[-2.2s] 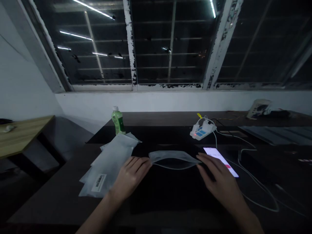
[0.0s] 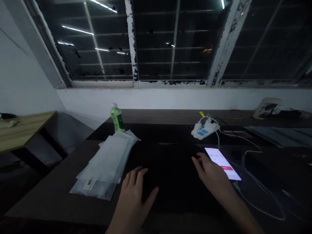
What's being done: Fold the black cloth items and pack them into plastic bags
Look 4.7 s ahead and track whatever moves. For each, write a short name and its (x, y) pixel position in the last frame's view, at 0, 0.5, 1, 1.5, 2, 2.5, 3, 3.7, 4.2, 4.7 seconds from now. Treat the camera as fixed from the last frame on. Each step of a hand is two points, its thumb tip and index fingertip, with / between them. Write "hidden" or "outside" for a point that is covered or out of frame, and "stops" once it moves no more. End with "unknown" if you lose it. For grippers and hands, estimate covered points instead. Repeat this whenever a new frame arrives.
black cloth: (168, 177) (168, 178) (170, 175) (171, 171) (181, 179) (168, 172) (166, 169) stops
left hand: (154, 186)/(149, 169) (153, 200)/(159, 194) (137, 158)/(137, 159) (132, 140)/(131, 144) (131, 126)/(131, 133) (161, 166)/(157, 151) (141, 143)/(143, 142) (139, 143)/(142, 140) (137, 139)/(139, 137) (136, 140)/(138, 138)
right hand: (194, 158)/(193, 157) (189, 171)/(180, 161) (211, 158)/(201, 151) (214, 144)/(213, 144) (217, 129)/(210, 132) (176, 159)/(177, 150) (182, 149)/(179, 144) (190, 147)/(186, 145) (195, 140)/(192, 139) (189, 143)/(190, 142)

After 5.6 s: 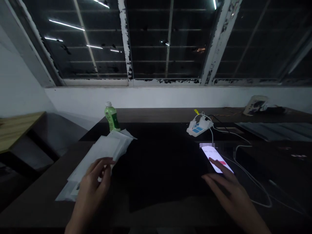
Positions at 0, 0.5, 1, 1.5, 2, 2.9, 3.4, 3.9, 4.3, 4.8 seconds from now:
frosted plastic zip bag with logo: (97, 155) (97, 155) (97, 155) (97, 155) (97, 155) (97, 155) (97, 155) (101, 147) (159, 138) (169, 151)
black cloth: (161, 166) (163, 168) (160, 168) (158, 168) (164, 169) (165, 169) (166, 168) (173, 171) (171, 172) (163, 171)
left hand: (115, 165)/(118, 163) (160, 182)/(153, 156) (202, 193)/(180, 161) (147, 165)/(144, 149) (136, 165)/(140, 160) (173, 161)/(179, 153) (111, 163)/(109, 157) (99, 158)/(105, 153) (149, 151)/(159, 150) (149, 168)/(170, 153)
right hand: (204, 180)/(200, 178) (185, 162)/(180, 154) (180, 152)/(180, 149) (174, 164)/(174, 166) unknown

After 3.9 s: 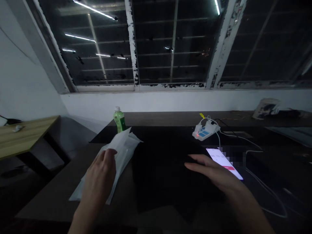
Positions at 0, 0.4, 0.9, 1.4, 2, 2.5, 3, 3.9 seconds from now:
frosted plastic zip bag with logo: (117, 148) (167, 141) (176, 154) (164, 151) (163, 151) (164, 151) (163, 151) (165, 150)
black cloth: (180, 174) (179, 174) (170, 173) (166, 173) (168, 171) (168, 170) (169, 170) (168, 165)
left hand: (112, 159)/(116, 154) (156, 153)/(166, 152) (157, 170)/(177, 156) (161, 166)/(169, 159) (158, 166)/(168, 166) (156, 166)/(162, 170) (158, 166)/(166, 167) (163, 164)/(170, 158)
right hand: (187, 160)/(185, 157) (185, 179)/(182, 174) (180, 167)/(169, 160) (170, 166)/(167, 161) (183, 162)/(177, 159) (179, 160)/(180, 160) (182, 156)/(175, 155) (176, 170)/(171, 158)

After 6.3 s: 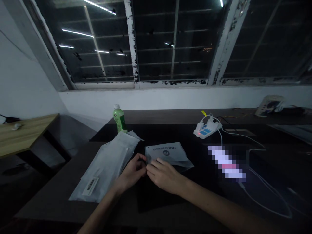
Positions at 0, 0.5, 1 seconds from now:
left hand: (148, 168)/(147, 161) (143, 167)/(142, 166) (142, 167)/(143, 168)
right hand: (151, 173)/(150, 174) (179, 171)/(176, 173) (181, 156)/(180, 159)

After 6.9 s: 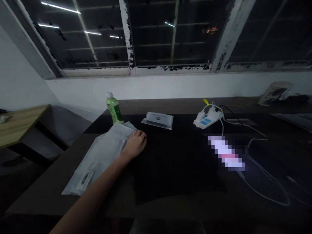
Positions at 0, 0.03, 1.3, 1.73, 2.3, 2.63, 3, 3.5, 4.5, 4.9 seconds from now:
left hand: (145, 139)/(147, 138) (145, 139)/(147, 138) (145, 139)/(147, 138) (145, 139)/(147, 138) (145, 139)/(147, 138) (145, 139)/(147, 138) (145, 139)/(147, 138) (143, 135)/(144, 130) (143, 137)/(144, 133) (143, 138)/(145, 134)

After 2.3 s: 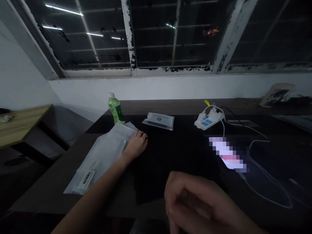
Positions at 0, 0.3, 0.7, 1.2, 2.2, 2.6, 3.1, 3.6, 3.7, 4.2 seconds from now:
left hand: (146, 140)/(148, 138) (146, 140)/(148, 138) (146, 140)/(148, 138) (144, 135)/(145, 131) (144, 138)/(146, 134) (144, 138)/(146, 134) (141, 135)/(144, 130) (140, 134)/(143, 133) (140, 133)/(142, 132) (130, 168)/(128, 168)
right hand: (162, 200)/(163, 211) (162, 193)/(166, 205) (161, 198)/(168, 203) (151, 202)/(153, 206) (151, 205)/(152, 206) (139, 210)/(144, 208) (146, 205)/(149, 205) (191, 131)/(186, 131) (191, 132)/(188, 132) (219, 165)/(220, 164)

